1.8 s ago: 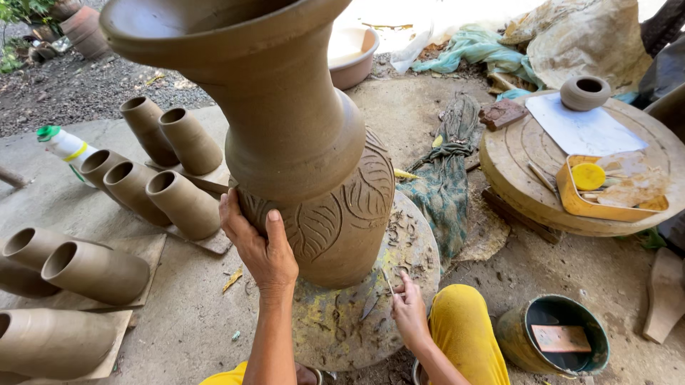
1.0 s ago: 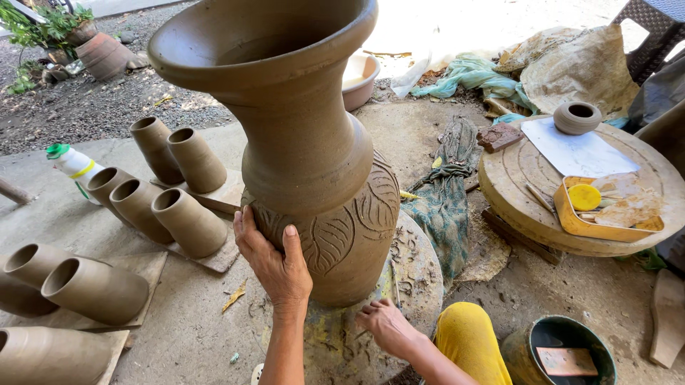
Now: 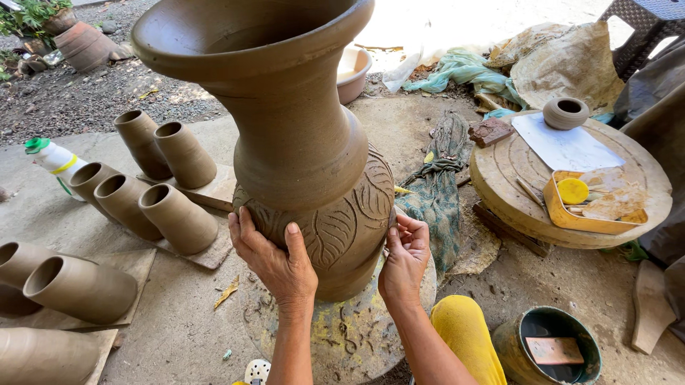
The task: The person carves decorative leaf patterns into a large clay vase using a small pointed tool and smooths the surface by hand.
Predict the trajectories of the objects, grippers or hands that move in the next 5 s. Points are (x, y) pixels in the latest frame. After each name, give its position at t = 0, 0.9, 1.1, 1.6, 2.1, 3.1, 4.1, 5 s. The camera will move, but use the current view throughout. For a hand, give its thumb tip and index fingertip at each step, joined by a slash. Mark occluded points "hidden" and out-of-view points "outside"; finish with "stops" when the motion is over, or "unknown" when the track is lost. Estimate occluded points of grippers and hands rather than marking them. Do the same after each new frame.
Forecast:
round clay-stained turntable: (345, 310) (345, 310) (345, 310) (345, 310) (345, 310) (345, 310) (352, 294) (342, 300)
long thin carving tool: (390, 277) (390, 277) (390, 277) (390, 277) (390, 277) (390, 277) (390, 277) (416, 260)
small flat scraper blade: (393, 218) (408, 220) (400, 219) (394, 216) (389, 218) (394, 224) hidden hidden
left hand: (293, 225)/(243, 210) (297, 224)/(244, 211) (298, 225)/(245, 211) (296, 227)/(244, 214) (298, 227)/(243, 215) (300, 228)/(246, 215) (365, 240)/(381, 210) (344, 307)/(343, 305)
right hand: (391, 228)/(395, 221) (404, 228)/(408, 218) (400, 226)/(410, 211) (392, 222)/(396, 209) (390, 221)/(392, 212) (394, 228)/(398, 219) (359, 342)/(348, 328) (410, 275)/(411, 268)

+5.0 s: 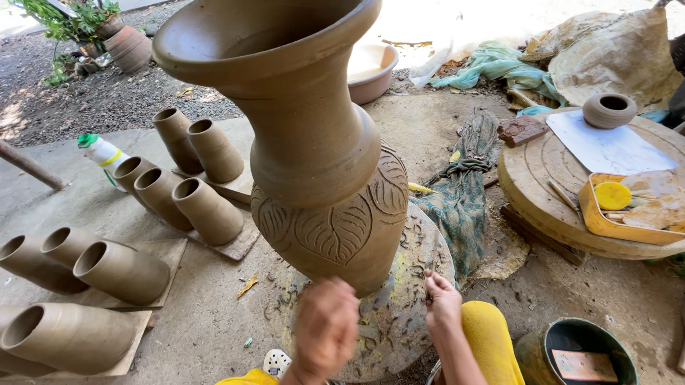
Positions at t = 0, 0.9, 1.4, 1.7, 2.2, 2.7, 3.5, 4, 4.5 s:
long thin carving tool: (433, 262) (430, 297) (429, 282) (426, 271) (419, 270) (416, 268) (413, 266) (408, 265) (402, 261)
left hand: (355, 307)/(354, 305) (243, 193)/(255, 173) (246, 195)/(257, 173) (247, 196)/(256, 175) (248, 201)/(252, 178) (254, 203)/(251, 184) (258, 206)/(250, 187) stops
right hand: (428, 277)/(428, 271) (401, 274)/(405, 266) (401, 249)/(405, 250) (398, 238)/(403, 243) (399, 236)/(405, 244) (400, 236)/(406, 244) (399, 245)/(406, 256) (395, 252)/(402, 263) (392, 256)/(398, 268)

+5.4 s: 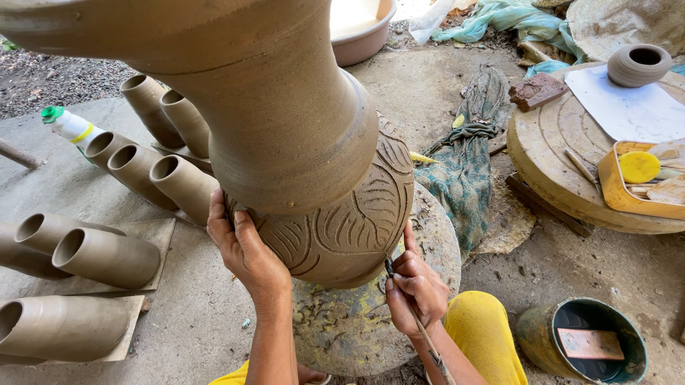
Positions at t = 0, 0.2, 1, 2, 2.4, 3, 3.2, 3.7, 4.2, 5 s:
large carved clay vase: (292, 139) (293, 139) (303, 147) (303, 147) (302, 145) (299, 143) (298, 143) (296, 140) (292, 143) (303, 151)
long thin carving tool: (418, 323) (419, 324) (373, 321) (369, 313) (387, 311) (415, 312) (416, 312) (430, 310) (431, 310) (427, 257)
left hand: (233, 216)/(218, 191) (234, 216)/(219, 191) (226, 195)/(227, 168) (226, 193)/(224, 169) (228, 194)/(226, 168) (229, 196)/(229, 167) (228, 199)/(233, 170) (229, 198)/(230, 171) (226, 202)/(225, 175) (245, 234)/(226, 196)
right hand: (391, 273)/(401, 286) (391, 275)/(401, 288) (350, 288)/(353, 292) (348, 284)/(353, 287) (363, 280)/(368, 285) (382, 274)/(392, 279) (383, 273)/(393, 277) (396, 269)/(406, 277) (400, 272)/(409, 280) (427, 186)/(418, 153)

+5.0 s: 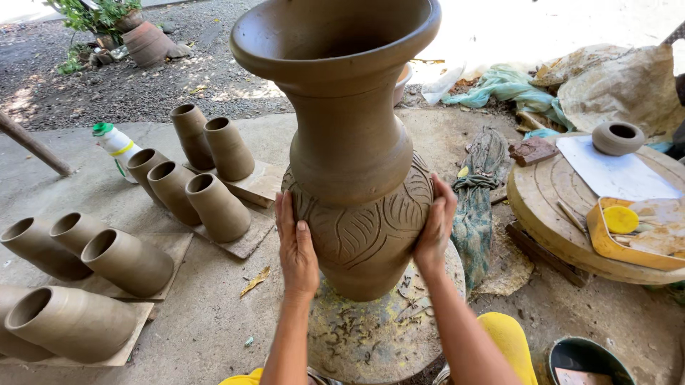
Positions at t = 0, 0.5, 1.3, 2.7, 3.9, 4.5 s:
long thin carving tool: (437, 263) (436, 241) (431, 229) hidden (396, 250) (433, 259)
left hand: (301, 222)/(285, 195) (272, 211)/(282, 195) (291, 239)/(274, 208) (268, 219)/(274, 191) (293, 251)/(275, 226) (287, 242)/(297, 226)
right hand: (442, 201)/(435, 178) (436, 215)/(426, 204) (434, 199)/(429, 185) (442, 210)/(426, 200) (388, 243)/(403, 215) (433, 218)/(425, 203)

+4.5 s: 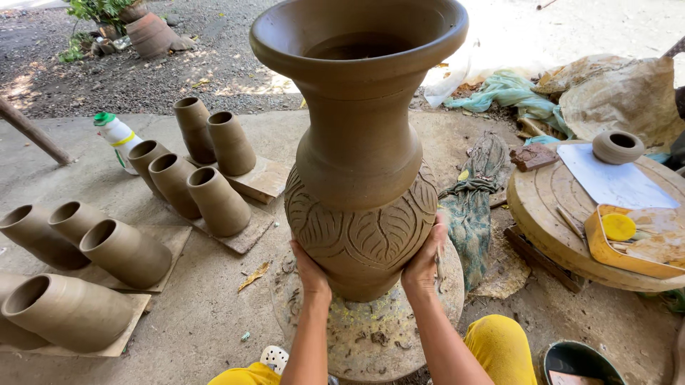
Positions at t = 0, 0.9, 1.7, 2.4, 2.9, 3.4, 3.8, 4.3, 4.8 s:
long thin carving tool: (439, 262) (385, 274) (436, 259) (456, 250) (442, 299) (430, 341) (424, 376) (397, 299) (394, 306)
left hand: (290, 239)/(300, 223) (303, 221)/(284, 199) (293, 252)/(301, 235) (266, 208)/(286, 187) (321, 294)/(307, 266) (279, 333)/(272, 333) (292, 336)/(293, 335) (338, 371)/(308, 341) (353, 380)/(323, 348)
right hand: (441, 220)/(432, 205) (394, 243)/(414, 215) (432, 227)/(425, 223) (451, 215)/(445, 199) (433, 252)/(427, 239) (420, 318)/(419, 304) (419, 339)/(417, 327) (395, 308)/(392, 284) (378, 331)/(372, 319)

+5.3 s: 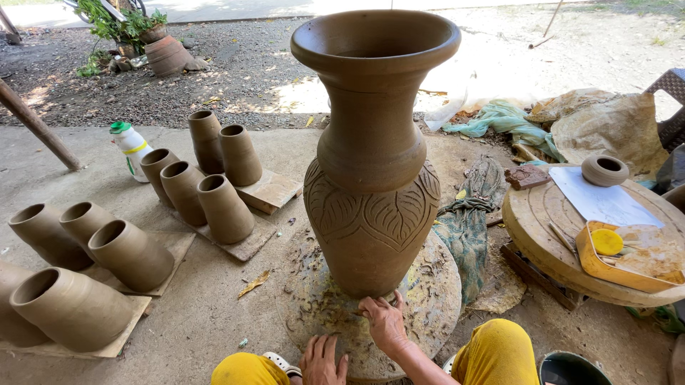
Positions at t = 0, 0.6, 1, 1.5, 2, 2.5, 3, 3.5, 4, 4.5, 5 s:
long thin carving tool: (399, 300) (397, 315) stops
short pointed wooden stick: hidden (336, 342) (339, 342) (349, 297) (364, 229) (366, 229) (359, 229) (362, 231) (377, 251) (367, 241) (385, 255)
left hand: (345, 357)/(332, 337) (331, 343)/(331, 344) (337, 344)/(326, 324) (322, 339)/(320, 343) (345, 370)/(322, 342) (341, 369)/(319, 340) (350, 380)/(317, 338) (348, 372)/(313, 333) (345, 371)/(311, 334) (340, 369)/(311, 334) (332, 368)/(306, 331)
right hand: (370, 308)/(363, 307) (344, 345)/(341, 342) (351, 349)/(347, 349) (380, 322)/(356, 319) (381, 227)/(372, 218) (390, 220)/(389, 217) (379, 224)/(368, 217) (386, 223)/(369, 218) (396, 249)/(382, 239) (388, 233)/(378, 230) (405, 254)/(402, 255)

